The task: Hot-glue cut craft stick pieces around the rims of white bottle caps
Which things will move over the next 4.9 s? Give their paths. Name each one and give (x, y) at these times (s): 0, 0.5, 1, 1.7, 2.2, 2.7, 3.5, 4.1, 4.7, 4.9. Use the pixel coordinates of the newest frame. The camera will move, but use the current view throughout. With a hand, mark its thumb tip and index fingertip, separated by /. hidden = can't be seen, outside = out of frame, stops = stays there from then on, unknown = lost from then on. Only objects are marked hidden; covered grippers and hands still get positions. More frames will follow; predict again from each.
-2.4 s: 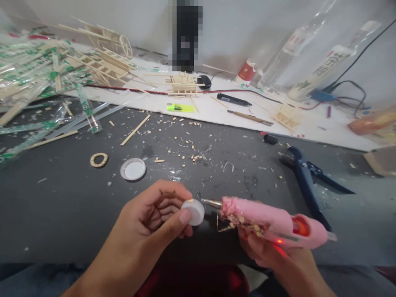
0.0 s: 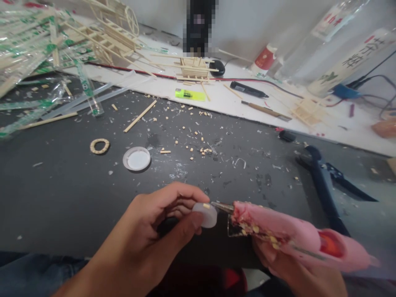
translucent white bottle cap: (205, 215) (175, 212) (169, 217) (165, 228) (164, 229) (167, 224) (170, 221) stops
pink hot glue gun: (290, 237) (259, 170) (244, 165) stops
small cut craft stick piece: hidden hidden hidden (189, 213) (180, 217) (182, 213) (178, 209) stops
left hand: (206, 210)/(210, 209) (174, 203)/(173, 201) (169, 207)/(165, 195) (169, 216)/(166, 208) (172, 217)/(168, 213) (173, 220)/(171, 217) (173, 220)/(173, 214) (174, 218)/(173, 213) (174, 218)/(176, 215) (174, 219)/(176, 216)
right hand: (253, 240)/(258, 252) (267, 188)/(262, 177) (193, 140)/(185, 144) (184, 219)/(187, 216) (167, 241)/(180, 218) (172, 224)/(178, 216) (169, 219)/(177, 209) (169, 215)/(176, 209) stops

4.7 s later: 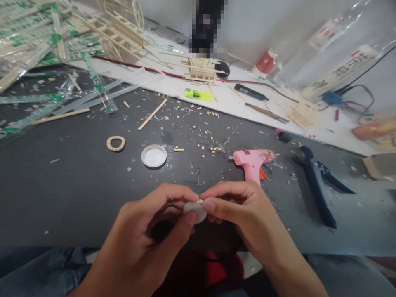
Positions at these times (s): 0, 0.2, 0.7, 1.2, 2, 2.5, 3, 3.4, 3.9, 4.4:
translucent white bottle cap: (195, 212) (195, 213) (196, 209) (196, 210) (202, 208) (210, 207) (211, 213) (212, 215) stops
pink hot glue gun: (252, 163) (252, 163) (252, 163) (252, 163) (253, 165) (300, 201) (297, 228) (288, 231) stops
small cut craft stick piece: (200, 201) (201, 202) (202, 200) (201, 201) (205, 202) (207, 200) (205, 203) (209, 209) (210, 213) (211, 214)
left hand: (199, 209)/(200, 207) (199, 210)/(200, 208) (200, 209)/(199, 196) (199, 208)/(200, 198) (206, 209)/(206, 200) (208, 207)/(208, 201) (206, 212)/(201, 203) (209, 215)/(205, 208) (209, 218)/(209, 215) (209, 219)/(211, 218)
right hand: (195, 208)/(198, 203) (194, 209)/(197, 202) (204, 200)/(204, 197) (201, 201)/(201, 199) (250, 176)/(259, 174) (304, 220)/(269, 213) (270, 233)/(267, 240) (257, 229)/(260, 247) (255, 234)/(257, 243) (254, 234)/(260, 245)

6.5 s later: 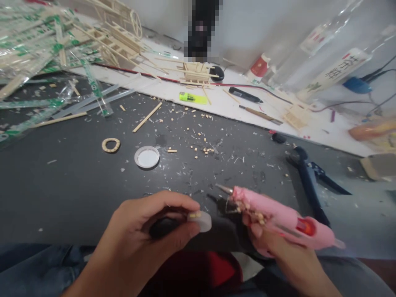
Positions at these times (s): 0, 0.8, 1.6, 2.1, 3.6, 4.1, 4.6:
translucent white bottle cap: (200, 221) (187, 215) (188, 217) (190, 212) (190, 218) (190, 220) (188, 214)
small cut craft stick piece: (197, 214) (185, 205) (188, 210) hidden hidden hidden hidden
small cut craft stick piece: hidden hidden (238, 197) (198, 214) (195, 214) (194, 215) (189, 206)
left hand: (193, 223)/(195, 215) (183, 210)/(181, 199) (184, 217)/(184, 210) (182, 218)/(187, 217) (192, 219)/(195, 217) (191, 220)/(198, 217) (187, 215)/(191, 204)

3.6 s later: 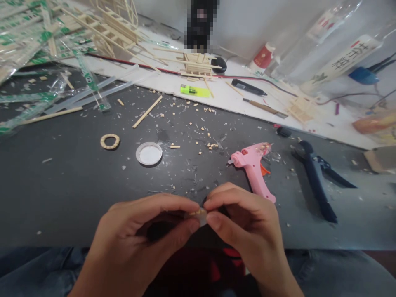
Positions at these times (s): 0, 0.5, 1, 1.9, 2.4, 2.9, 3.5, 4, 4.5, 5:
translucent white bottle cap: (198, 217) (198, 219) (195, 212) (199, 217) (200, 218) (203, 222) (204, 223) (203, 223) (202, 223) (200, 221)
pink hot glue gun: (252, 163) (252, 163) (252, 163) (289, 218) (282, 232) (282, 232) (281, 233) (281, 232) (290, 189) (257, 165)
small cut craft stick piece: (203, 212) (201, 213) (197, 204) (197, 210) (196, 211) (199, 213) (200, 213) (200, 215) (199, 215) (199, 211)
left hand: (199, 217)/(204, 215) (198, 218)/(207, 215) (194, 214)/(198, 202) (198, 216)/(194, 205) (201, 222)/(198, 215) (201, 221)/(198, 216) (200, 221)/(201, 215) (199, 221)/(201, 216) (198, 221)/(199, 219) (200, 215)/(199, 215)
right hand: (202, 214)/(203, 212) (199, 212)/(200, 215) (253, 177)/(267, 178) (276, 233)/(267, 244) (246, 235)/(249, 245) unknown

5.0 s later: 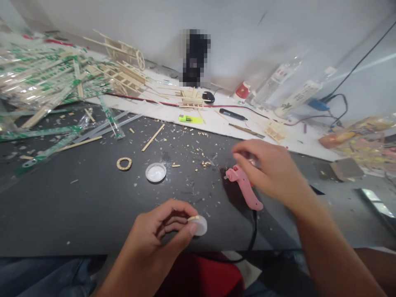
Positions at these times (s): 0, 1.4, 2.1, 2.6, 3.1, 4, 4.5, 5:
left hand: (198, 220)/(197, 220) (192, 221)/(199, 219) (192, 222)/(201, 219) (194, 221)/(202, 218) (196, 220)/(202, 218) (196, 220)/(202, 215) (197, 219)/(202, 212) (197, 219)/(203, 212)
right hand: (239, 155)/(234, 159) (198, 220)/(199, 221) (196, 220)/(196, 220) (197, 224)/(198, 219) (202, 220)/(200, 222) (201, 218)/(200, 218) (202, 221)/(200, 209) (201, 222)/(197, 215)

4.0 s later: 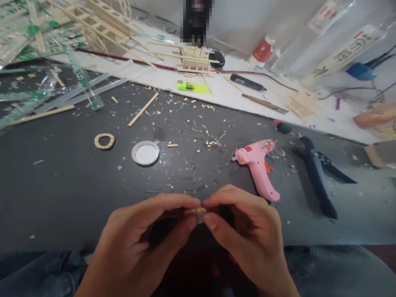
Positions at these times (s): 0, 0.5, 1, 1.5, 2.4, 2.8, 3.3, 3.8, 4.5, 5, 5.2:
translucent white bottle cap: (197, 215) (197, 216) (196, 217) (194, 215) (197, 214) (199, 216) (199, 221) (199, 224) stops
pink hot glue gun: (256, 162) (256, 162) (256, 162) (255, 159) (293, 228) (283, 229) (281, 236) (284, 239) stops
small cut craft stick piece: (204, 210) (202, 206) (202, 206) (198, 206) (197, 204) (195, 204) (199, 207) (200, 209) stops
left hand: (195, 214)/(204, 209) (197, 213)/(205, 206) (197, 213)/(205, 205) (191, 214)/(198, 202) (196, 212)/(196, 205) (197, 212)/(197, 203) (193, 214)/(201, 206) (193, 214)/(202, 209) (194, 210)/(201, 207) (198, 214)/(201, 208) (197, 212)/(198, 206)
right hand: (203, 212)/(201, 213) (204, 215)/(201, 202) (202, 216)/(196, 209) (246, 171)/(265, 159) (272, 241)/(255, 242) (244, 224)/(247, 237) (247, 232)/(247, 231) (248, 235)/(247, 228) (240, 238)/(248, 244) (246, 243)/(250, 237) (252, 230)/(247, 216)

